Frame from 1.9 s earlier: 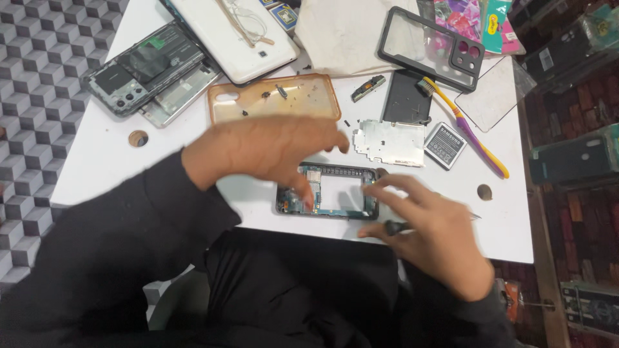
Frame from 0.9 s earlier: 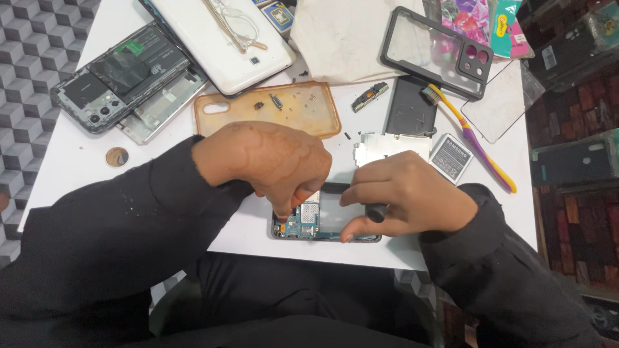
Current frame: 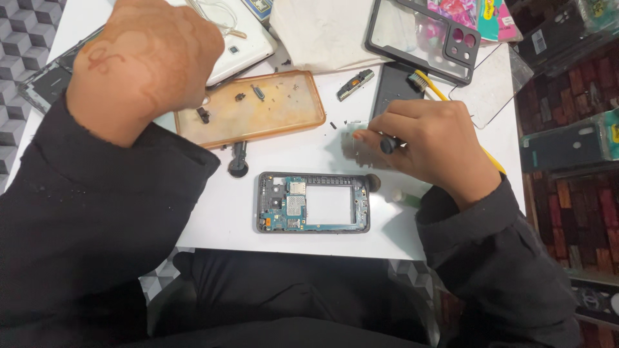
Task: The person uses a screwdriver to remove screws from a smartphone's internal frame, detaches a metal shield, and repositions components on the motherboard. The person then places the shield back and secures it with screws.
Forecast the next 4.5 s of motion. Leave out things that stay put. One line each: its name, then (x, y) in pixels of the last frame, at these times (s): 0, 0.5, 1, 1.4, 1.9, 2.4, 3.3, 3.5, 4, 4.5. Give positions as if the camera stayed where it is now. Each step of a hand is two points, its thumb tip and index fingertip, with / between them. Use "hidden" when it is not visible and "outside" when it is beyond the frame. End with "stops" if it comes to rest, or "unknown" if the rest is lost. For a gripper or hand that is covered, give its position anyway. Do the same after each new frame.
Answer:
black and green screwdriver: (391, 145) (391, 131) (391, 130) (391, 130) (390, 131) (390, 132) (390, 133) (390, 133) (388, 133) (398, 121)
left hand: (183, 76)/(184, 64) (226, 102)/(226, 88) (199, 92)/(205, 83) (218, 84)/(221, 84) (252, 76)/(258, 74) (234, 69)/(238, 75) (234, 70)/(234, 77) (237, 71)/(237, 79) (242, 68)/(242, 73) (241, 76)/(243, 80)
right hand: (361, 135)/(380, 134) (366, 128)/(378, 124) (366, 129)/(379, 123) (367, 129)/(377, 122) (364, 130)/(377, 125) (365, 131)/(378, 126) (365, 131)/(377, 125) (365, 131)/(376, 126) (364, 131)/(375, 126) (373, 125)/(382, 110)

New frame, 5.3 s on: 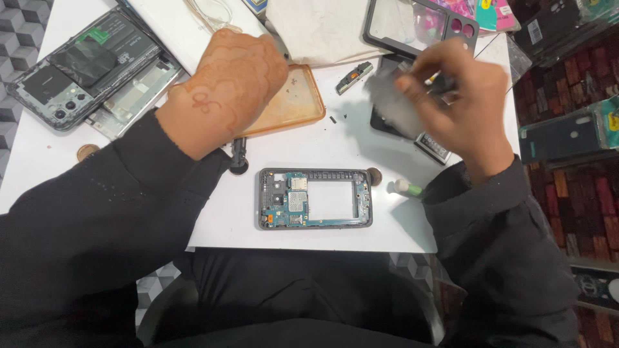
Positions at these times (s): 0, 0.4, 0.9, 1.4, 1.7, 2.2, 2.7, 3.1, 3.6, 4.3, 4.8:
phone frame with blue motherboard: (315, 198) (315, 198) (315, 198) (315, 198) (315, 198) (315, 198) (320, 237) (354, 216) (344, 196) (318, 190) (323, 184)
silver metal shield plate: (395, 102) (419, 77) (414, 86) (420, 78) (419, 81) (416, 83) (415, 84) (416, 82) (434, 101) (447, 52) (402, 83)
black and green screwdriver: (440, 84) (474, 90) (464, 96) (474, 95) (464, 96) (462, 98) (461, 98) (469, 95) (479, 73) (477, 88) (435, 114)
narrow black speaker module: (354, 77) (354, 77) (361, 111) (375, 99) (371, 198) (367, 212) (366, 210) (331, 168) (301, 178) hidden hidden
left hand: (261, 68)/(264, 71) (342, 129)/(354, 95) (324, 122)/(331, 125) (335, 102)/(370, 88) (360, 185)/(368, 187) (351, 194)/(370, 194) (353, 203)/(355, 198) (326, 188)/(333, 140) (297, 216)/(300, 147) (259, 221)/(276, 158) (269, 219)/(282, 164)
right hand: (399, 78)/(419, 70) (442, 60)/(470, 53) (426, 64)/(457, 57) (451, 55)/(484, 24) (443, 53)/(451, 38) (435, 57)/(445, 44) (435, 56)/(445, 43) (446, 58)/(464, 35) (461, 63)/(459, 60) (397, 102)/(468, 30) (366, 131)/(401, 47)

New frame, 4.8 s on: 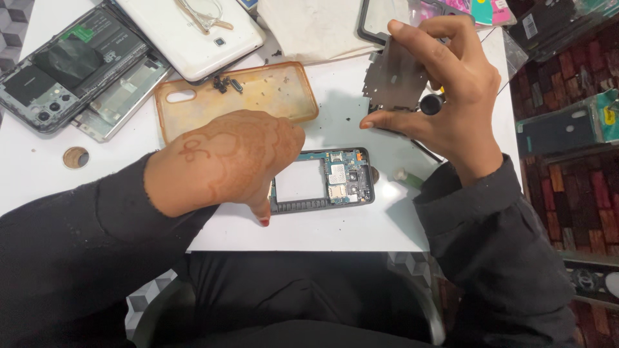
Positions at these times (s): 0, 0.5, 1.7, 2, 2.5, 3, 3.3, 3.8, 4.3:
silver metal shield plate: (397, 72) (399, 68) (402, 82) (387, 78) (361, 153) (351, 130) (383, 50) (397, 31) (423, 33)
black and green screwdriver: (431, 103) (432, 104) (478, 78) (465, 76) (438, 118) (426, 114) (434, 108) (425, 109) (424, 121)
left hand: (263, 217)/(275, 160) (262, 218)/(271, 161) (260, 223)/(271, 164) (261, 222)/(265, 165) (261, 218)/(254, 167) (259, 215)/(262, 160) (260, 216)/(265, 158) (258, 218)/(254, 167) (256, 218)/(246, 172)
right hand: (361, 123)/(395, 34) (369, 122)/(407, 26) (411, 72)/(455, 30) (399, 69)/(405, 60) (416, 167)/(383, 149) (389, 161)/(377, 128) (405, 83)/(414, 68) (407, 68)/(422, 20) (409, 61)/(447, 19)

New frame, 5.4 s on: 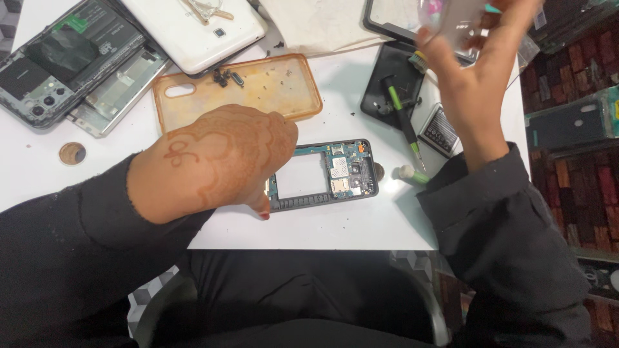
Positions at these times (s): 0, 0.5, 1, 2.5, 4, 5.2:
phone frame with blue motherboard: (321, 174) (318, 194) (289, 188) (303, 206) (295, 204) (304, 168)
silver metal shield plate: (455, 24) (341, 149) (334, 175) (309, 176) (303, 176) (306, 167)
left hand: (260, 217)/(254, 169) (261, 215)/(264, 169) (261, 215)/(259, 164) (255, 228)/(258, 167) (252, 192)/(259, 160) (245, 140)/(250, 111)
right hand: (423, 46)/outside (350, 186)/(336, 115) (347, 211)/(331, 141) (311, 220)/(299, 146) (305, 210)/(292, 148) (313, 152)/(309, 122)

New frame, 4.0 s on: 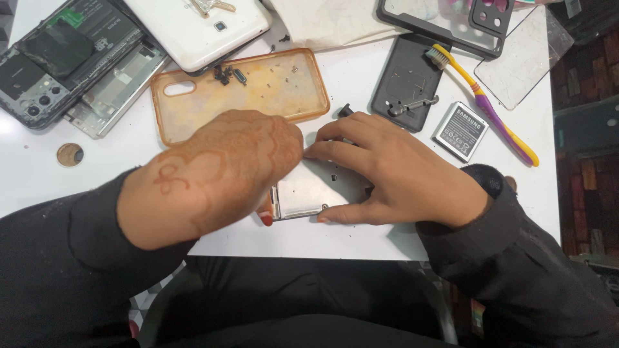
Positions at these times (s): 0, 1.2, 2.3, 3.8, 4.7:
phone frame with blue motherboard: (311, 213) (323, 179) (252, 141) (264, 92) (264, 92)
silver metal shield plate: (322, 186) (328, 181) (221, 101) hidden hidden
narrow black speaker module: hidden (264, 162) hidden hidden (126, 61)
left hand: (266, 199)/(275, 165) (261, 149)/(268, 116) unknown
right hand: (323, 221)/(311, 155) (336, 166)/(333, 131) (261, 250)/(164, 32) unknown

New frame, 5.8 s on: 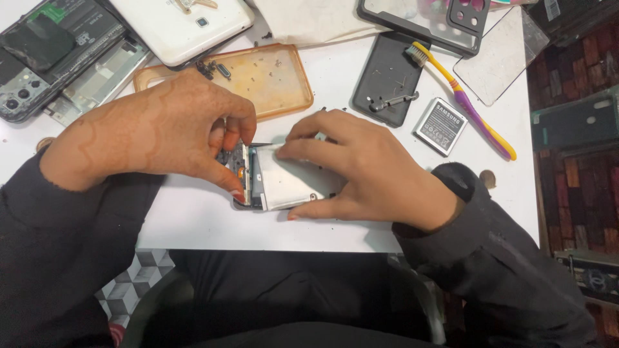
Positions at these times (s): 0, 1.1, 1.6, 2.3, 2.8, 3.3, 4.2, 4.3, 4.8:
phone frame with blue motherboard: (253, 180) (256, 181) (255, 178) (272, 175) (235, 165) (115, 150) (115, 150) (99, 141) (29, 117)
silver metal shield plate: (300, 179) (300, 181) (299, 178) (341, 64) (286, 39) (208, 6) (246, 88) (230, 67) (134, 49)
narrow black speaker module: (243, 174) (240, 176) (240, 174) hidden hidden (61, 161) (132, 48) (95, 38) outside
left hand: (243, 202)/(246, 142) (243, 211)/(246, 147) (244, 204)/(245, 150) (245, 170)/(259, 119) (209, 206)/(188, 142) outside/(159, 138) (130, 79)/(185, 22) (83, 54)/outside outside
right hand: (295, 219)/(282, 156) (289, 230)/(285, 161) (290, 228)/(284, 159) (312, 105)/(357, 40) (260, 79)/(313, 14) (191, 55)/outside (244, 139)/(202, 48) (232, 119)/(186, 22) (177, 99)/outside

